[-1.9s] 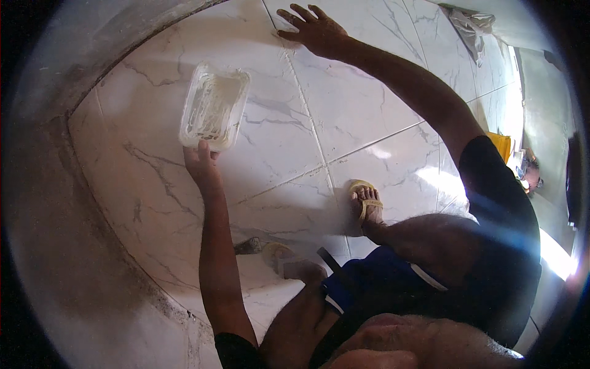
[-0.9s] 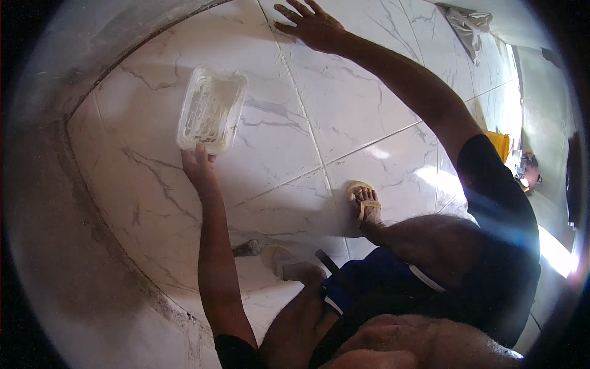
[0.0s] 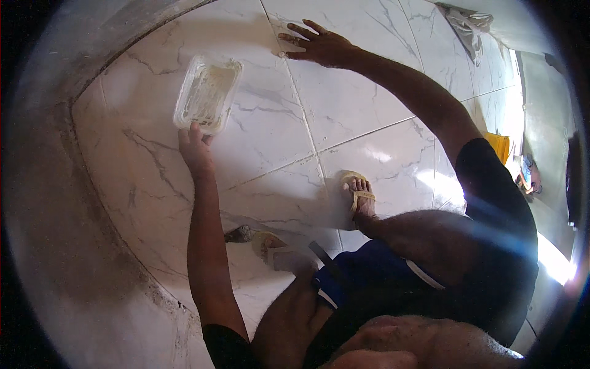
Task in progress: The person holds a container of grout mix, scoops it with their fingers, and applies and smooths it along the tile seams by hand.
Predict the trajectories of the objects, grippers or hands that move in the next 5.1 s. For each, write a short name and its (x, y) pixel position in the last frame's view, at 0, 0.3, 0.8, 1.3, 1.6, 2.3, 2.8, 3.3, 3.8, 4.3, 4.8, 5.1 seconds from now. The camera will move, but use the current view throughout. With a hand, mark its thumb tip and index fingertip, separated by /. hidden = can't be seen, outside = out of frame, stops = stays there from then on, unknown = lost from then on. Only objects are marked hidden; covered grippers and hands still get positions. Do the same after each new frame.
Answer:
clear plastic grout container: (208, 94) (207, 102) (214, 120) (237, 124) (269, 132) (283, 126) (224, 76) (221, 81) (221, 80) (222, 81) stops
left hand: (193, 123)/(188, 116) (193, 132)/(192, 126) (199, 151)/(197, 141) (222, 159)/(215, 148) (258, 163)/(239, 151) (286, 159)/(256, 141) (214, 106)/(204, 103) (206, 112)/(197, 104) stops
right hand: (309, 54)/(284, 54) (317, 76)/(292, 76) (329, 117)/(308, 123) (337, 155)/(312, 152) (327, 134)/(295, 114) (313, 134)/(299, 119) (293, 40)/(277, 25) (287, 36)/(274, 24) (297, 36)/(277, 21) (291, 30)/(275, 18) (293, 29)/(278, 17) (293, 24)/(276, 9)

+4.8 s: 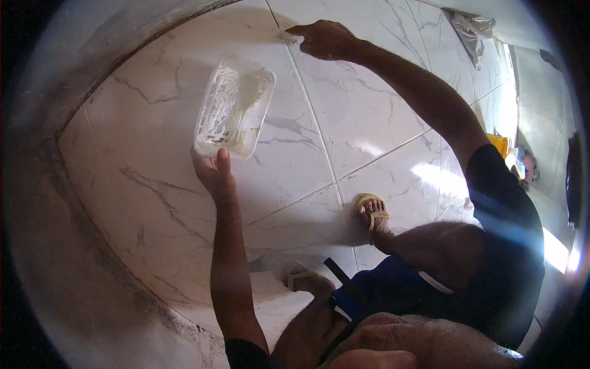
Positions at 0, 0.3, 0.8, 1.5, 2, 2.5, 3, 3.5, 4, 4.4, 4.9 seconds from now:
right hand: (306, 44)/(288, 28) (305, 37)/(285, 18) (306, 35)/(283, 23) (314, 36)/(287, 35) (307, 16)/(279, 10) (283, 33)/(275, 13) (272, 38)/(278, 11) (272, 40)/(275, 13) (272, 43)/(275, 17) (275, 50)/(276, 24) (288, 44)/(286, 20)

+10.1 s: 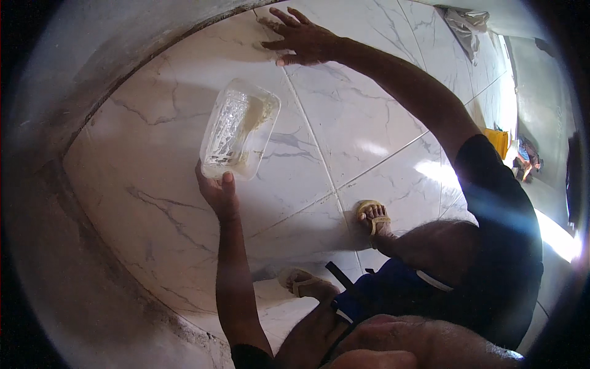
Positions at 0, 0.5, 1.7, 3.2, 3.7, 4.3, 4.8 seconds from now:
right hand: (276, 66)/(262, 41) (290, 68)/(277, 48) (287, 31)/(279, 21) (276, 20)/(261, 10) (274, 26)/(272, 19) (268, 27)/(265, 7) (262, 37)/(266, 16)

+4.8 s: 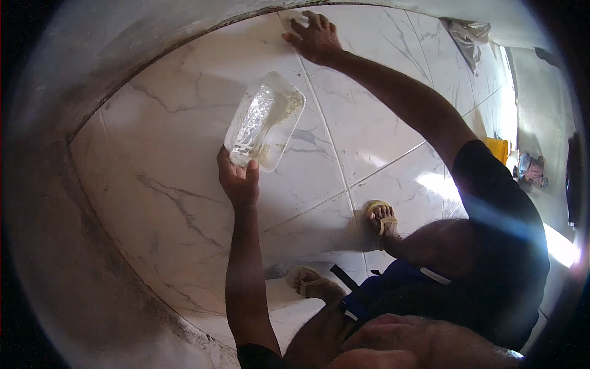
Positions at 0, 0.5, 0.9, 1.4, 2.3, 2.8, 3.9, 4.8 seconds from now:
clear plastic grout container: (265, 121) (260, 126) (264, 125) (263, 125) (260, 128) (248, 130) (300, 129) (291, 162)
left hand: (250, 163)/(229, 141) (251, 163)/(226, 145) (250, 163)/(228, 146) (249, 162)/(228, 146) (249, 162)/(225, 146) (232, 161)/(220, 148) (311, 175)/(271, 160) (292, 217)/(253, 202)
right hand: (283, 41)/(287, 21) (267, 51)/(270, 26) (283, 52)/(281, 27) (291, 41)/(287, 19) (316, 109)/(298, 89) (304, 61)/(299, 41) (336, 128)/(310, 112) (285, 15)/(280, 7)

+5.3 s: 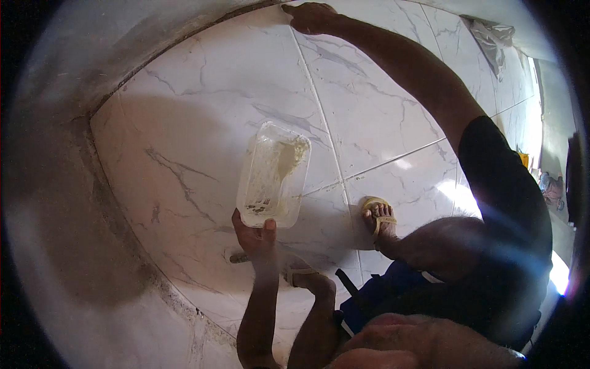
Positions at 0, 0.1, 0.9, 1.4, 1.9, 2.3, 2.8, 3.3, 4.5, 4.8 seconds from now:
clear plastic grout container: (274, 174) (275, 176) (279, 187) (270, 200) (238, 207) (259, 181) (302, 197) (315, 193) (299, 191) (299, 192)
left hand: (270, 219)/(244, 203) (271, 221)/(247, 204) (275, 234)/(247, 215) (264, 244)/(242, 225) (235, 250)/(219, 230) (248, 227)/(232, 203) (297, 236)/(270, 217) (314, 231)/(285, 211) (292, 226)/(270, 211) (296, 227)/(271, 211)
right hand: (289, 21)/(284, 11) (292, 20)/(285, 9) (293, 25)/(283, 4) (309, 26)/(293, 4) (369, 137)/(356, 116) (373, 209)/(364, 182) (341, 218)/(326, 182) (342, 226)/(324, 196) (369, 197)/(354, 177) (368, 194)/(353, 176)

